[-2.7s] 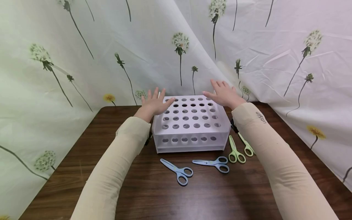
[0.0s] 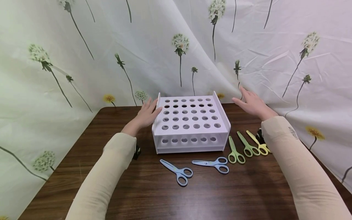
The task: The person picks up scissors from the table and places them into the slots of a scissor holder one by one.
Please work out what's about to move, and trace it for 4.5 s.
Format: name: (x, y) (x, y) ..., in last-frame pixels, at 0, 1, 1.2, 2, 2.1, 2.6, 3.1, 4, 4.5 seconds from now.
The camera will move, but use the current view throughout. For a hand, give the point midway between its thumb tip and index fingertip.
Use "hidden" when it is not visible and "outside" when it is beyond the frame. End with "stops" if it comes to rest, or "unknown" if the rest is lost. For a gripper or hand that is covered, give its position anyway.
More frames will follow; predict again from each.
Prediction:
left hand: (152, 103) (151, 106) (150, 107) (151, 110) (150, 111) stops

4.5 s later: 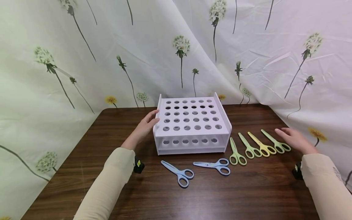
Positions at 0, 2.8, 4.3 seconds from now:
right hand: (272, 129) (277, 149) (276, 143)

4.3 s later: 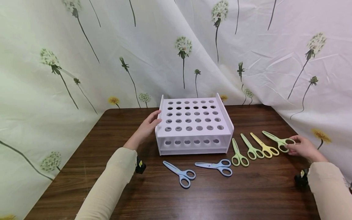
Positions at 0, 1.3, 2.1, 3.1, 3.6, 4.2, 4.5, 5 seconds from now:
light green scissors: (279, 141) (277, 128) (274, 119) (267, 103) (264, 97) (260, 92) (257, 88) (252, 86)
right hand: (278, 144) (277, 132) (275, 120) (269, 104) (266, 96) (260, 90) (257, 86) (251, 83)

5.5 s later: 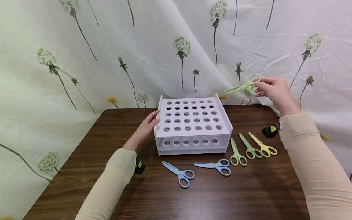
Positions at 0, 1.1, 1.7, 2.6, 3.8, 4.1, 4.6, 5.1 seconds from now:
light green scissors: (245, 87) (239, 90) (237, 91) (235, 94) (232, 99) (231, 101) (230, 103) (229, 104)
right hand: (246, 82) (239, 84) (236, 86) (233, 89) (230, 92) (230, 93) (229, 95) (228, 95)

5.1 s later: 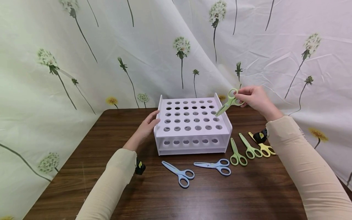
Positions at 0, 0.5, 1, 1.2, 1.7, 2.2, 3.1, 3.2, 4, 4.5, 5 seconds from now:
light green scissors: (228, 104) (227, 105) (226, 107) (226, 107) (225, 108) (224, 109) (223, 109) (222, 110) (221, 112) stops
right hand: (228, 95) (225, 96) (224, 97) (223, 98) (222, 100) (219, 102) (217, 104) (216, 104) (215, 106) (213, 108) (212, 109)

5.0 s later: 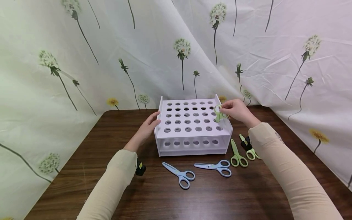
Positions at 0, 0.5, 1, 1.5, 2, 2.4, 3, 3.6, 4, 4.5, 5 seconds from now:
right hand: (213, 110) (211, 110) (211, 111) (210, 112) (210, 113) (210, 113) (210, 112) (214, 109) (218, 108) (223, 106) (229, 105)

